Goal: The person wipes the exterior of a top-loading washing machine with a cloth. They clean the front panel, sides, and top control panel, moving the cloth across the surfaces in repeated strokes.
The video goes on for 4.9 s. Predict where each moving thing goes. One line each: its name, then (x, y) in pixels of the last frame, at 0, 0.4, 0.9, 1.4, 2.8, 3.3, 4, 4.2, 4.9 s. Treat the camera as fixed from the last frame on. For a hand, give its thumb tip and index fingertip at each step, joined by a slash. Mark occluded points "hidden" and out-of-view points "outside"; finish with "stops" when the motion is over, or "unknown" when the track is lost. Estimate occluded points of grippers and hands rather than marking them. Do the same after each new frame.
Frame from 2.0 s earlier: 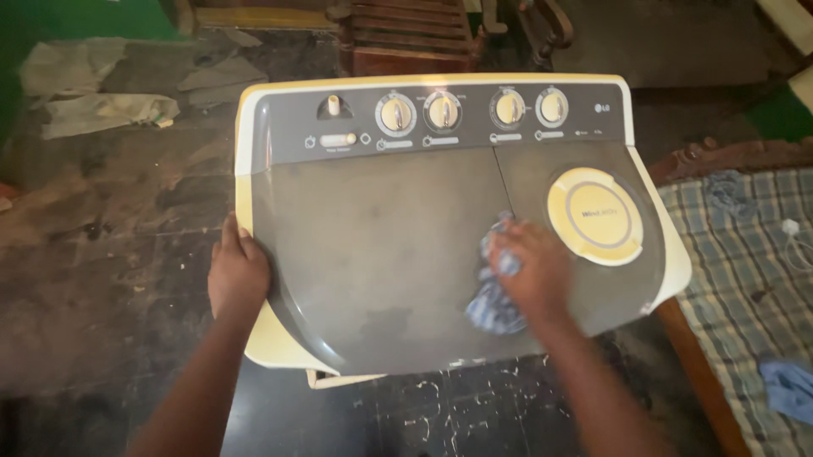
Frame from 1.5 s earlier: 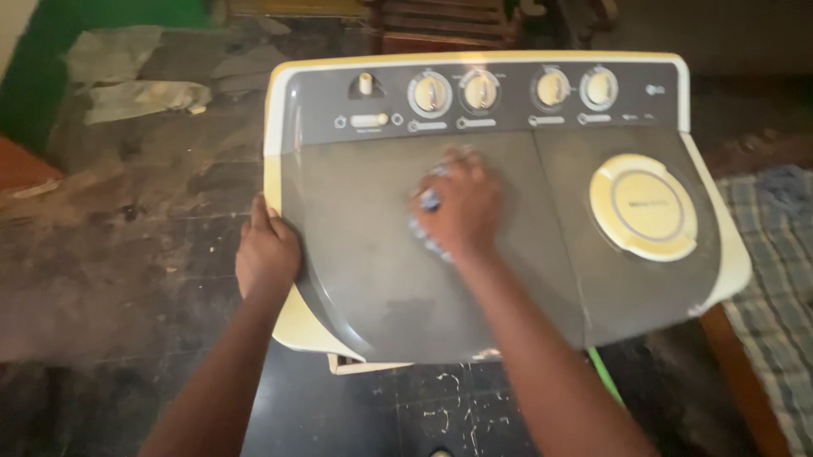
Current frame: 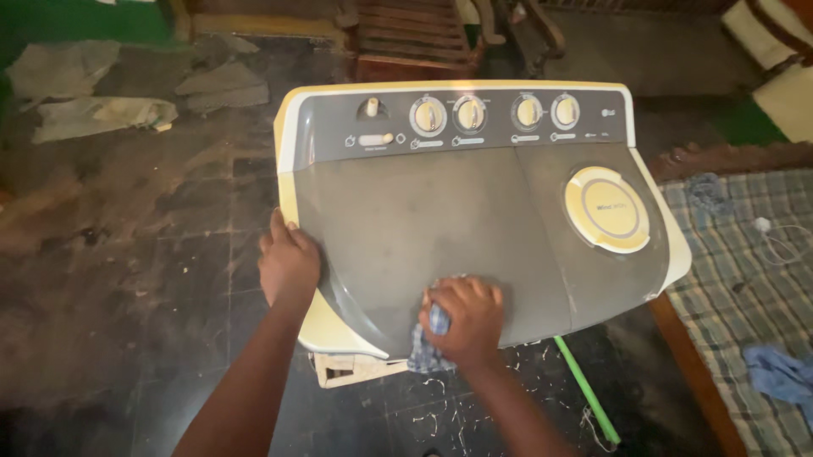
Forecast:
blue and white checked cloth: (434, 334) (417, 230) (433, 300) (459, 257) (397, 258) (548, 244) (340, 261) (395, 330) (342, 311)
left hand: (294, 228)/(274, 210) (298, 226)/(279, 209) (296, 230)/(276, 215) (297, 229)/(279, 212) (296, 236)/(277, 231) (300, 240)/(283, 232) (269, 233)/(274, 241) (284, 231)/(286, 241) (289, 222)/(285, 231)
right hand: (422, 310)/(429, 297) (402, 182)/(411, 176) (423, 258)/(432, 255) (456, 197)/(466, 199) (368, 256)/(380, 217) (536, 211)/(557, 196) (321, 268)/(318, 237) (385, 342)/(380, 307) (309, 366)/(317, 323)

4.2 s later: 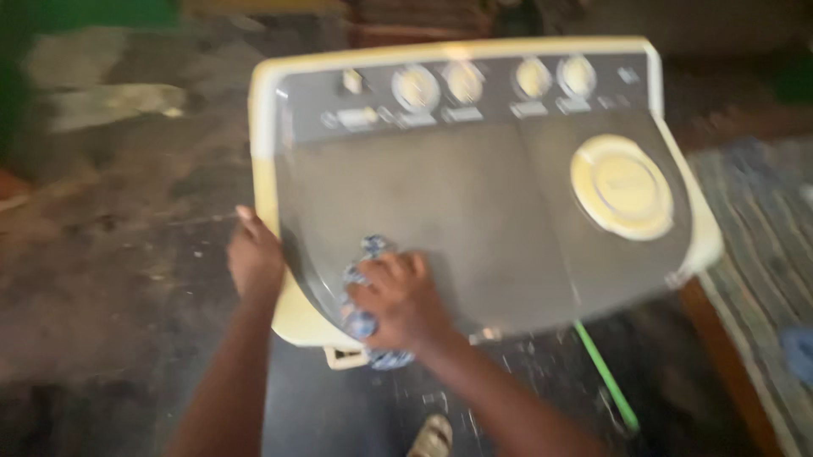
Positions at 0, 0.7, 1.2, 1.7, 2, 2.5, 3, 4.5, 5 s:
blue and white checked cloth: (375, 305) (320, 286) (547, 242) (616, 140) (630, 136) (634, 142) (632, 159) (529, 207) (436, 241)
left hand: (252, 203)/(262, 214) (259, 194)/(260, 204) (264, 192)/(260, 200) (232, 226)/(217, 238) (324, 147)/(279, 121) (579, 145)/(583, 110) (576, 150)/(578, 118) (488, 235)/(514, 182) (411, 271)/(412, 219)
right hand: (365, 317)/(357, 281) (288, 343)/(292, 299) (536, 212)/(551, 191) (621, 97)/(631, 92) (635, 94)/(646, 91) (631, 109)/(645, 101) (626, 121)/(637, 115) (551, 215)/(535, 176) (476, 241)/(457, 213)

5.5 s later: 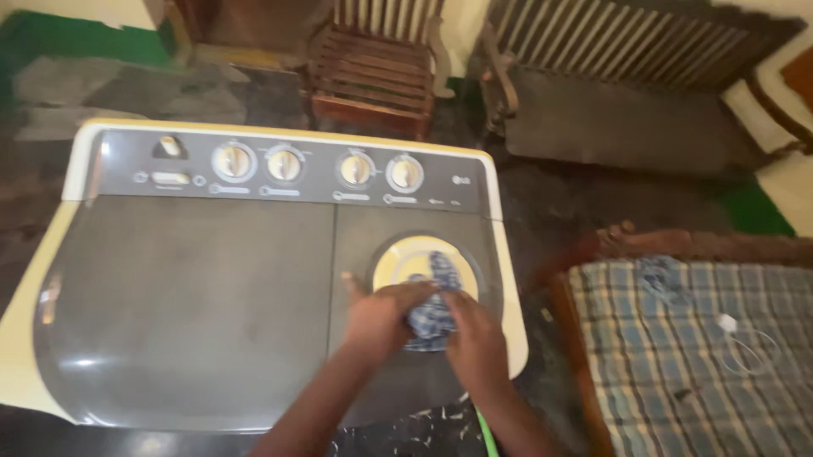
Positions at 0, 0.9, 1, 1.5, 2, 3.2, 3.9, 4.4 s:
blue and white checked cloth: (433, 305) (353, 283) (359, 255) (478, 258) (432, 407) (498, 257) (399, 387) (355, 271)
left hand: (410, 326)/(435, 286) (325, 292)/(351, 253) (338, 261)/(357, 225) (468, 242)/(483, 234) (428, 389)/(450, 381) (495, 245)/(503, 236) (366, 388)/(399, 359) (335, 260)/(351, 233)
right hand: (462, 331)/(450, 293) (372, 291)/(364, 258) (381, 256)/(372, 227) (490, 266)/(495, 243) (429, 415)/(452, 390) (500, 258)/(508, 232) (410, 411)/(406, 369) (370, 267)/(365, 241)

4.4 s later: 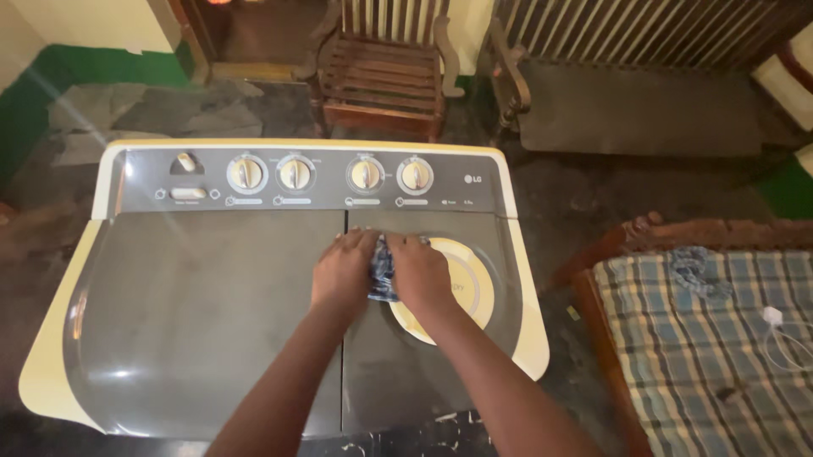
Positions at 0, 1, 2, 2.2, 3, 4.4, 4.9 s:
blue and white checked cloth: (382, 269) (458, 226) (410, 289) (392, 286) (326, 217) (300, 234) (235, 351)
left hand: (361, 259)/(375, 230) (437, 219)/(455, 194) (230, 290)/(200, 251) (238, 286)/(210, 244) (301, 219)/(316, 192) (278, 228)/(285, 219) (191, 368)/(209, 336)
right hand: (397, 264)/(390, 237) (477, 225)/(471, 198) (439, 319)/(448, 278) (421, 311)/(419, 272) (346, 231)/(347, 201) (314, 246)/(317, 221) (262, 380)/(255, 333)

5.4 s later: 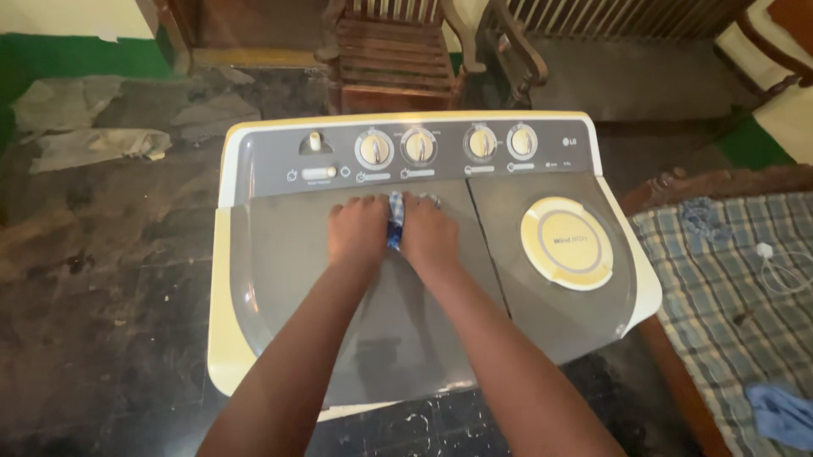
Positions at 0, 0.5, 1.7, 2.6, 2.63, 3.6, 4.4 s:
blue and white checked cloth: (398, 221) (360, 370) (327, 321) (266, 251) (257, 260) (483, 301) (511, 260)
left hand: (374, 217)/(379, 214) (325, 384)/(340, 346) (289, 330)/(311, 298) (237, 279)/(240, 245) (232, 287)/(232, 251) (467, 280)/(481, 268) (485, 256)/(500, 240)
right hand: (407, 228)/(409, 203) (381, 396)/(373, 341) (342, 347)/(350, 297) (281, 258)/(283, 238) (275, 266)/(275, 244) (488, 319)/(513, 293) (517, 278)/(531, 255)

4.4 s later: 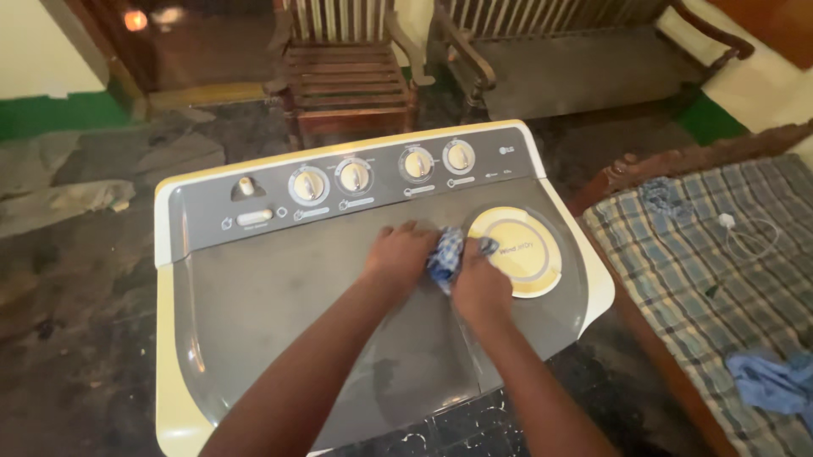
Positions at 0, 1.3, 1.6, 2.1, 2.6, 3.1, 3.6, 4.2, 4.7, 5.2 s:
blue and white checked cloth: (448, 258) (283, 252) (465, 211) (438, 244) (204, 313) (284, 290) (501, 244) (257, 310) (263, 342) (482, 289)
left hand: (420, 257)/(435, 239) (255, 267)/(255, 246) (442, 212)/(444, 203) (417, 231)/(427, 223) (182, 350)/(188, 324) (276, 334)/(276, 326) (486, 270)/(488, 262) (233, 363)/(214, 309) (260, 386)/(254, 330) (473, 321)/(473, 293)
right hand: (457, 275)/(470, 249) (314, 250)/(295, 228) (483, 220)/(474, 189) (440, 265)/(452, 241) (198, 337)/(189, 283) (297, 324)/(286, 295) (516, 264)/(518, 240) (254, 345)/(243, 307) (269, 375)/(265, 347) (491, 316)/(485, 295)

